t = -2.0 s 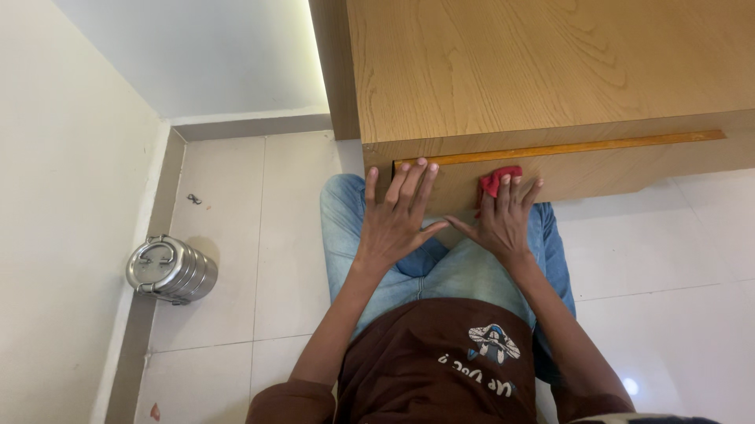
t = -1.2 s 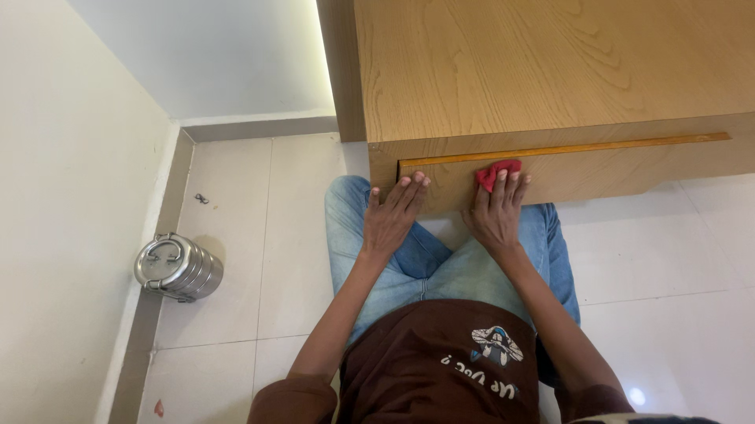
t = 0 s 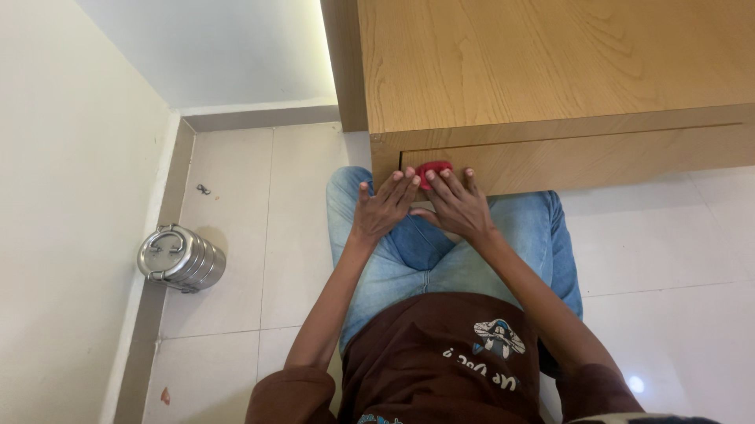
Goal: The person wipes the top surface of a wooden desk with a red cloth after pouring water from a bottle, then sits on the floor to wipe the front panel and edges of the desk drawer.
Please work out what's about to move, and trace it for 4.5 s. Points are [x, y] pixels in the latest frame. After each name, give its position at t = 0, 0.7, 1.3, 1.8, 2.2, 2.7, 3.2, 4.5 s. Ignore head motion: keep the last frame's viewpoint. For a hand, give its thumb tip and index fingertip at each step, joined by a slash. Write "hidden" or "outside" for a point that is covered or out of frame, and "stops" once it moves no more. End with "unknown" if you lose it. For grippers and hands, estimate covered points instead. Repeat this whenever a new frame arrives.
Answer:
red cloth: [432, 173] [445, 167] [571, 155] [603, 155] [727, 138] [594, 156] [635, 142] [638, 133]
wooden desk drawer: [564, 165] [560, 162] [540, 166] [530, 167] [529, 166] [529, 166] [537, 168] [552, 165]
left hand: [413, 190]/[418, 173] [419, 196]/[425, 182] [422, 193]/[432, 180] [503, 186]/[524, 169] [501, 189]/[524, 171] [498, 189]/[523, 170] [500, 187]/[520, 165] [418, 180]/[421, 163]
right hand: [416, 209]/[426, 173] [421, 204]/[437, 169] [552, 171]/[565, 154] [557, 177]/[595, 153] [598, 170]/[709, 139] [518, 199]/[584, 154] [528, 177]/[609, 143] [554, 150]/[626, 132]

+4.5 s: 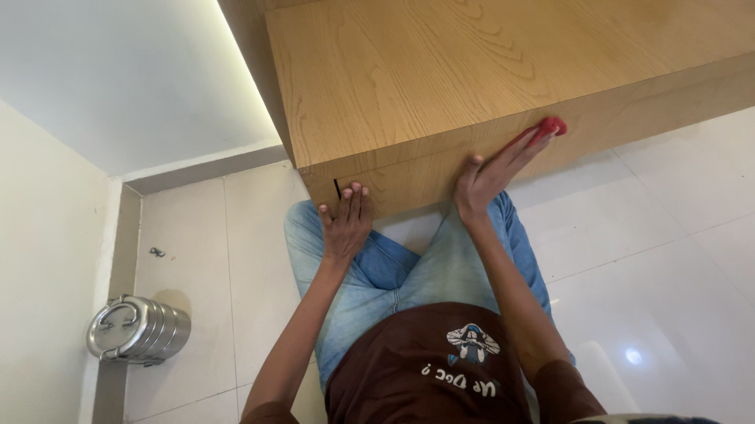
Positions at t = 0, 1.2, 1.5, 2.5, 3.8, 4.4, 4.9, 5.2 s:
red cloth: [546, 130] [320, 181] [319, 208] [399, 149] [438, 151] [593, 124] [652, 105] [620, 86]
wooden desk drawer: [486, 167] [481, 168] [485, 166] [485, 167] [501, 162] [491, 161] stops
left hand: [366, 203]/[364, 186] [344, 212]/[282, 222] [329, 222]/[277, 217] [346, 214]/[343, 198] [382, 205]/[389, 186] stops
right hand: [478, 156]/[537, 130] [327, 213]/[318, 189] [331, 236]/[309, 214] [384, 178]/[392, 144] [416, 184]/[427, 149] [555, 137]/[606, 111] [614, 105]/[672, 99] [581, 103]/[624, 83]

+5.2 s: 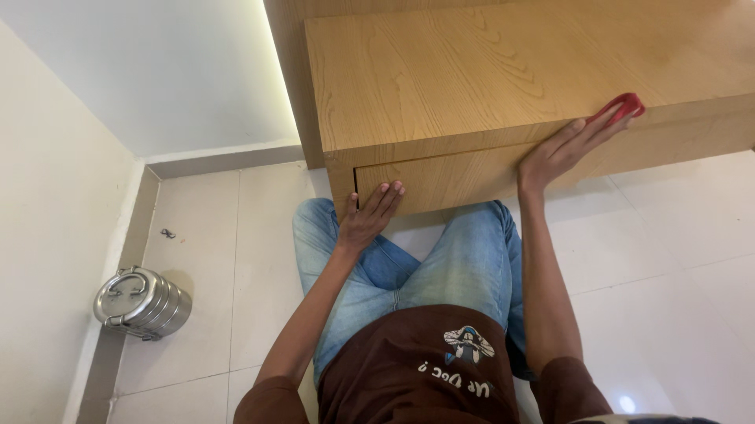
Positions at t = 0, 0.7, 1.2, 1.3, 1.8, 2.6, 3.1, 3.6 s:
red cloth: [619, 110] [593, 130] [573, 135] [528, 144] [435, 166] [342, 185] [346, 161] [364, 195]
wooden desk drawer: [499, 174] [498, 174] [504, 175] [509, 173] [502, 173] [469, 164] stops
left hand: [395, 207]/[403, 188] [396, 205]/[403, 186] [394, 202]/[402, 184] [395, 203]/[404, 184] [375, 210]/[376, 204] [321, 225]/[352, 222] [326, 218]/[355, 211] [320, 219]/[351, 211]
right hand: [583, 122]/[623, 108] [554, 140]/[605, 128] [537, 141]/[577, 138] [488, 154]/[533, 145] [399, 195]/[423, 161] [339, 220]/[340, 194] [341, 198]/[340, 173] [373, 213]/[363, 203]

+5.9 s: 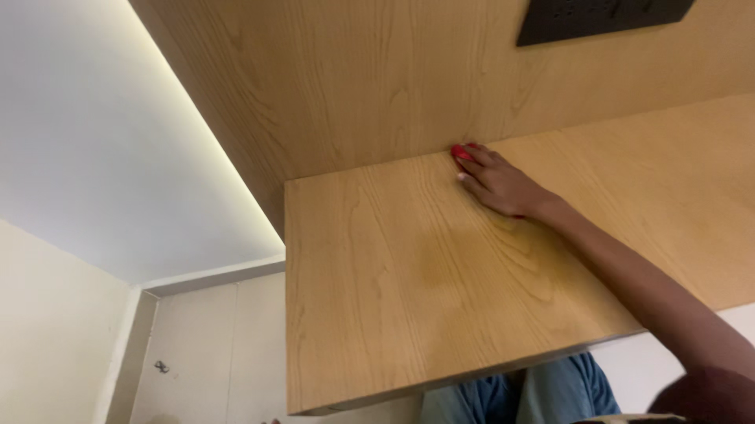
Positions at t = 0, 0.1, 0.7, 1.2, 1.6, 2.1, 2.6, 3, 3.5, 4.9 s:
red cloth: [461, 153] [468, 153] [499, 292] [474, 168] [541, 266] [484, 168] [493, 167] [527, 241] [483, 145] [490, 174]
right hand: [461, 177]/[462, 151] [460, 188]/[463, 154] [505, 345]/[491, 273] [463, 198]/[473, 157] [544, 326]/[539, 272] [487, 210]/[478, 170] [487, 221]/[482, 172] [539, 321]/[517, 253] [480, 185]/[477, 147] [484, 226]/[482, 177]

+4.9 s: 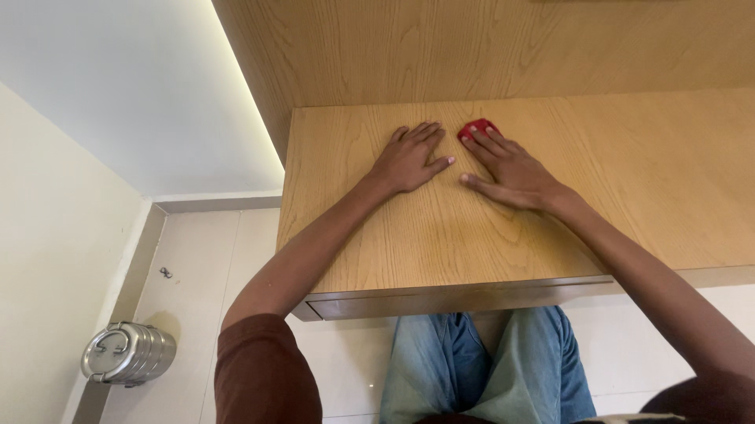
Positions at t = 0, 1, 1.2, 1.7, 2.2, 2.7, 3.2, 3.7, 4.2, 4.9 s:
red cloth: [477, 131] [519, 140] [529, 199] [463, 119] [394, 228] [317, 141] [307, 218] [377, 281] [269, 285] [571, 269]
left hand: [452, 159]/[439, 129] [451, 159]/[439, 127] [450, 158]/[437, 127] [445, 151]/[436, 125] [425, 133]/[437, 133] [347, 228]/[316, 192] [295, 241]/[286, 202] [308, 327]/[310, 296] [311, 361]/[285, 337] [442, 306]/[433, 279]
right hand: [463, 179]/[469, 135] [498, 190]/[513, 144] [513, 263]/[520, 202] [452, 164]/[454, 125] [409, 285]/[385, 234] [323, 177]/[310, 149] [319, 273]/[302, 242] [398, 337]/[362, 298] [299, 326]/[254, 302] [548, 302]/[558, 283]

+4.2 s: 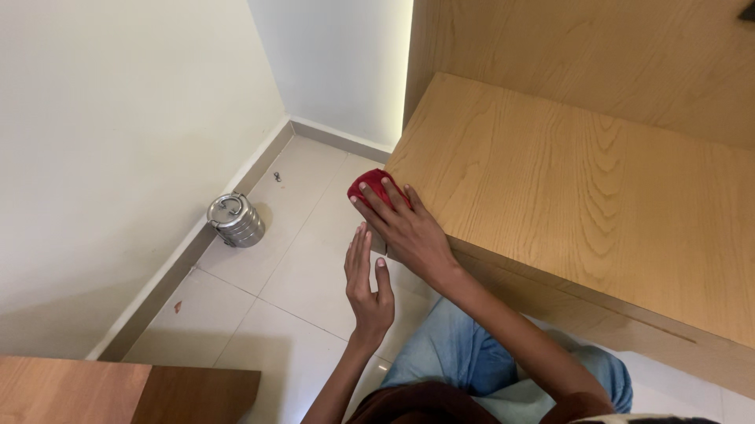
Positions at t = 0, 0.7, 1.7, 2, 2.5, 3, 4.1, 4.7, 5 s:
red cloth: [373, 190] [652, 312] [556, 253] [566, 260] [590, 265] [469, 231] [405, 228] [380, 212] [381, 214]
left hand: [379, 261]/[369, 233] [506, 277]/[509, 251] [503, 257]/[501, 229] [505, 255]/[504, 229] [490, 244]/[487, 206] [437, 221]/[448, 200] [400, 203]/[412, 182] [401, 231]/[387, 209] [400, 231]/[385, 210]
right hand: [379, 234]/[359, 195] [609, 332]/[631, 317] [527, 245]/[527, 223] [562, 260]/[563, 232] [583, 260]/[592, 238] [465, 220]/[492, 189] [587, 272]/[588, 253] [593, 278]/[586, 256] [594, 293]/[582, 269]

